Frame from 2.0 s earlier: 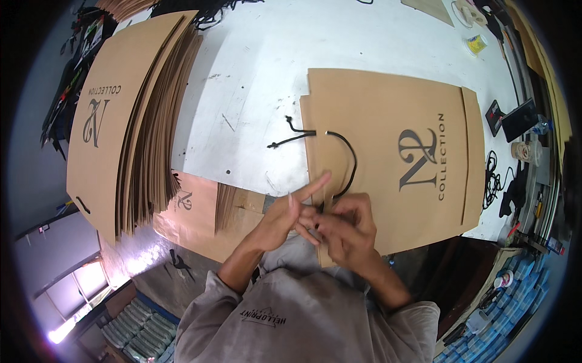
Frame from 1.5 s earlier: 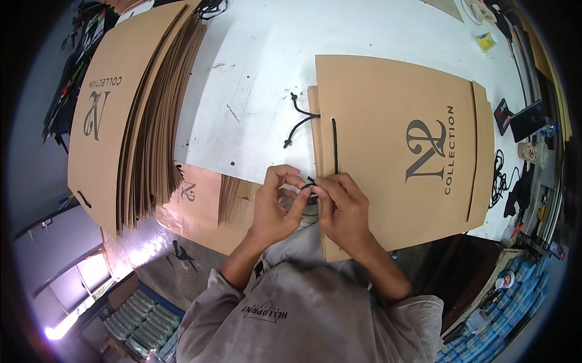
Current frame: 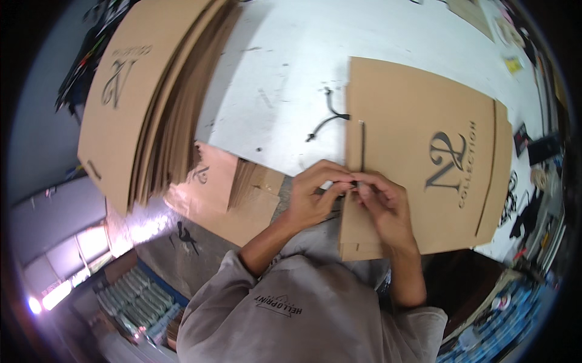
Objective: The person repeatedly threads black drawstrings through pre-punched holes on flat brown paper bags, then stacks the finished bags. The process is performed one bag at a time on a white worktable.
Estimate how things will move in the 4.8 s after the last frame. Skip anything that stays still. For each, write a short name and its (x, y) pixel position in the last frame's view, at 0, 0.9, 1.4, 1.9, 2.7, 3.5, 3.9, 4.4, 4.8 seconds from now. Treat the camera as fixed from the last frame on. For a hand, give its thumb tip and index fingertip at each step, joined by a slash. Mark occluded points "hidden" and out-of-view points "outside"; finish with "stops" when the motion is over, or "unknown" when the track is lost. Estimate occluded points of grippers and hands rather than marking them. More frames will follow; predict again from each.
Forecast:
brown paper bag with logo: (423, 162) (423, 164) (420, 75) (90, 83) (131, 82) stops
brown paper bag with logo: hidden hidden (398, 248) (398, 248) (405, 185) (465, 180) (451, 178) (441, 178) (435, 177)
black drawstring: (364, 150) (357, 157) (307, 78) (60, 171) (94, 174) stops
black drawstring: hidden hidden hidden (219, 114) (517, 205) (485, 211) (452, 216) (431, 194) (424, 199)
left hand: (347, 184)/(350, 179) (312, 190)/(312, 180) (302, 158)/(283, 131) (354, 200)/(356, 176) (342, 178)/(346, 169) (358, 164)/(349, 141) (374, 163)/(362, 139) (370, 183)/(370, 140) (358, 168)/(369, 147)
right hand: (362, 187)/(356, 176) (367, 186)/(375, 150) (494, 49)/(510, 46) (182, 39)/(148, 51) (515, 193)/(523, 194) (451, 209)/(456, 202) (417, 223)/(413, 208) (398, 168)/(395, 160) (387, 168)/(386, 164)

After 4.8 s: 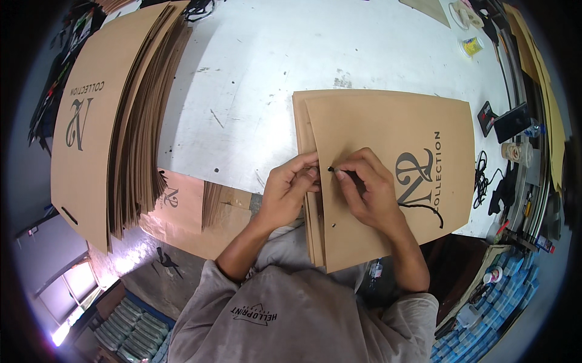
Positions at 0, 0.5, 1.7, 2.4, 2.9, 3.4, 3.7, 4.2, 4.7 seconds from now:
black drawstring: (387, 195) (378, 188) (364, 170) (356, 148) (362, 147) (359, 148) (353, 155) (335, 169) (323, 164)
left hand: (314, 176)/(322, 153) (305, 192)/(306, 166) (309, 179)/(311, 168) (263, 166)/(250, 144) (323, 201)/(319, 192) (321, 214)/(322, 191) (310, 211)/(312, 197) (329, 213)/(316, 169) (306, 205)/(305, 199)
right hand: (341, 173)/(340, 169) (326, 186)/(328, 175) (320, 173)/(316, 172) (376, 193)/(381, 170) (348, 214)/(353, 207) (339, 211)/(343, 209) (336, 210)/(337, 204) (329, 243)/(323, 240) (321, 207)/(318, 204)

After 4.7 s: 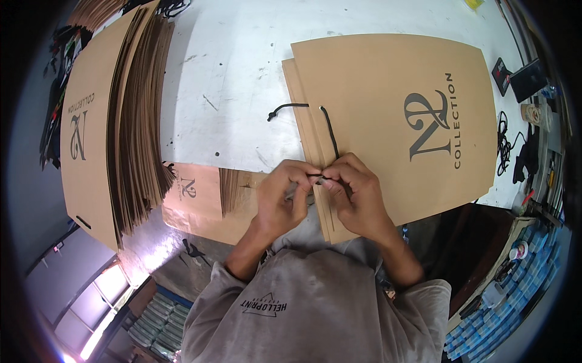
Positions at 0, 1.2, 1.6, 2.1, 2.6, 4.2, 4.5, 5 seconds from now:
brown paper bag with logo: (398, 130) (377, 120) (438, 102) (384, 122) (384, 122) (395, 139) stops
black drawstring: (331, 134) (309, 122) (302, 117) (280, 104) stops
black drawstring: hidden hidden hidden (492, 140) (503, 140) (381, 142) (365, 121) (361, 107)
left hand: (313, 180)/(310, 174) (251, 166)/(244, 149) (221, 140)/(221, 138) (221, 126)/(216, 132) (269, 120)/(254, 116) (277, 125)/(301, 114) (304, 135)/(303, 109) (292, 141)/(286, 130)
right hand: (328, 180)/(325, 177) (410, 51)/(414, 15) (510, 201)/(525, 195) (507, 135)/(506, 137) (514, 128)/(513, 131) (327, 162)/(311, 154) (317, 182)/(303, 175) (313, 142)/(305, 137)

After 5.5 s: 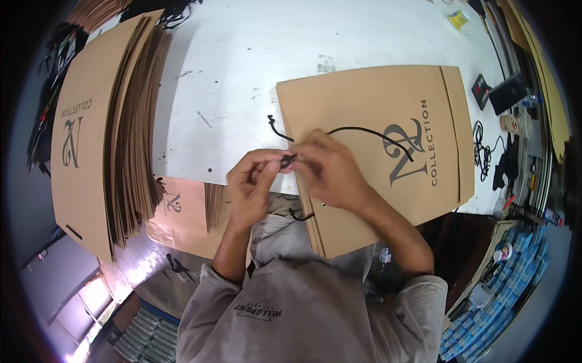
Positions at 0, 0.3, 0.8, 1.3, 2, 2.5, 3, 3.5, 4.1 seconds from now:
black drawstring: (359, 129) (354, 126) (353, 126) (350, 141) (325, 161) (323, 150) (320, 147) (317, 149) hidden
left hand: (278, 165)/(283, 162) (248, 162)/(243, 150) (311, 188)/(309, 180) (311, 201)/(308, 177) (299, 203)/(304, 192) (298, 192)/(297, 190) (304, 190)/(306, 186) (262, 185)/(262, 182) (259, 149)/(244, 146)
right hand: (303, 159)/(300, 157) (326, 165)/(323, 140) (353, 193)/(355, 183) (331, 199)/(333, 194) (307, 217)/(304, 213) (316, 196)/(314, 191) (323, 188)/(317, 185) (339, 149)/(340, 107) unknown

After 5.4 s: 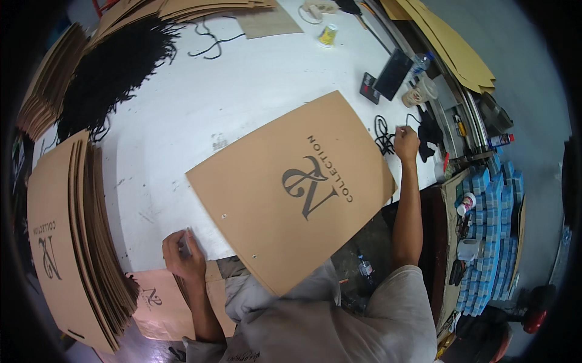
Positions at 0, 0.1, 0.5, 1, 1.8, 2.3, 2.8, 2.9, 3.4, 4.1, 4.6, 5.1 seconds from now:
brown paper bag with logo: (296, 191) (296, 191) (296, 191) (296, 191) (293, 192) (293, 193) (289, 195) (287, 195) (287, 193) (282, 195) stops
black drawstring: (389, 141) (397, 140) (378, 137) (302, 160) (301, 207) (286, 216) (277, 214) (274, 216) (258, 195) (256, 192) (254, 191) (256, 214)
left hand: (186, 234)/(183, 235) (184, 233)/(182, 234) (182, 232)/(179, 234) (206, 229)/(202, 226) (227, 222)/(216, 215) (222, 225)/(219, 212) (220, 238)/(214, 226) (217, 245)/(215, 229) (219, 236)/(208, 225) (221, 230)/(219, 223) (195, 246)/(188, 239) (249, 248)/(244, 240)
right hand: (394, 127)/(396, 128) (403, 136)/(405, 137) (378, 130)/(384, 136) (326, 181)/(326, 177) (254, 209)/(252, 203) (240, 217)/(240, 214) (232, 224)/(227, 216) (231, 233)/(224, 225) (222, 223)/(220, 221) (227, 224)/(220, 221) (244, 226)/(246, 216) (275, 241)/(268, 230)

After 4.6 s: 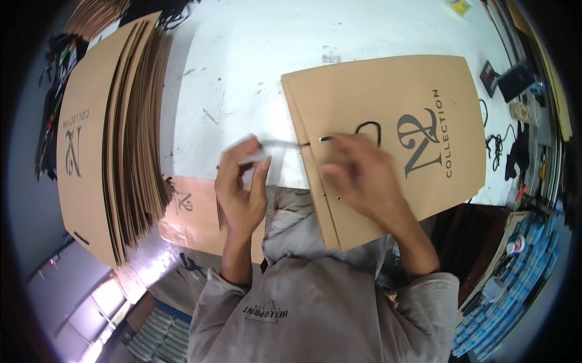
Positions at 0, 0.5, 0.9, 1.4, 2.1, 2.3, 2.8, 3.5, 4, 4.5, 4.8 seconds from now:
brown paper bag with logo: (389, 145) (389, 146) (391, 147) (392, 144) (395, 143) (393, 144) (388, 144) (387, 146) (385, 145) (409, 92) (424, 132)
black drawstring: (359, 127) (348, 153) (351, 152) (352, 152) (340, 162) (330, 153) (329, 156) (326, 157) (319, 155) (325, 100) (267, 88)
left hand: (267, 165)/(261, 154) (327, 188)/(325, 176) (324, 199)/(322, 173) (332, 202)/(328, 173) (334, 207)/(319, 160) (321, 199)/(309, 169) (322, 194)/(329, 190) (312, 201)/(316, 199) (286, 207)/(289, 202) (244, 170)/(241, 158) (233, 153)/(235, 146)
right hand: (335, 161)/(342, 151) (360, 192)/(359, 176) (350, 202)/(355, 189) (348, 199)/(354, 191) (333, 230)/(330, 231) (335, 188)/(333, 183) (335, 195)/(331, 194) (333, 201)/(323, 189) (319, 209)/(315, 182) (445, 49)/(463, 27) (518, 180)/(526, 170)

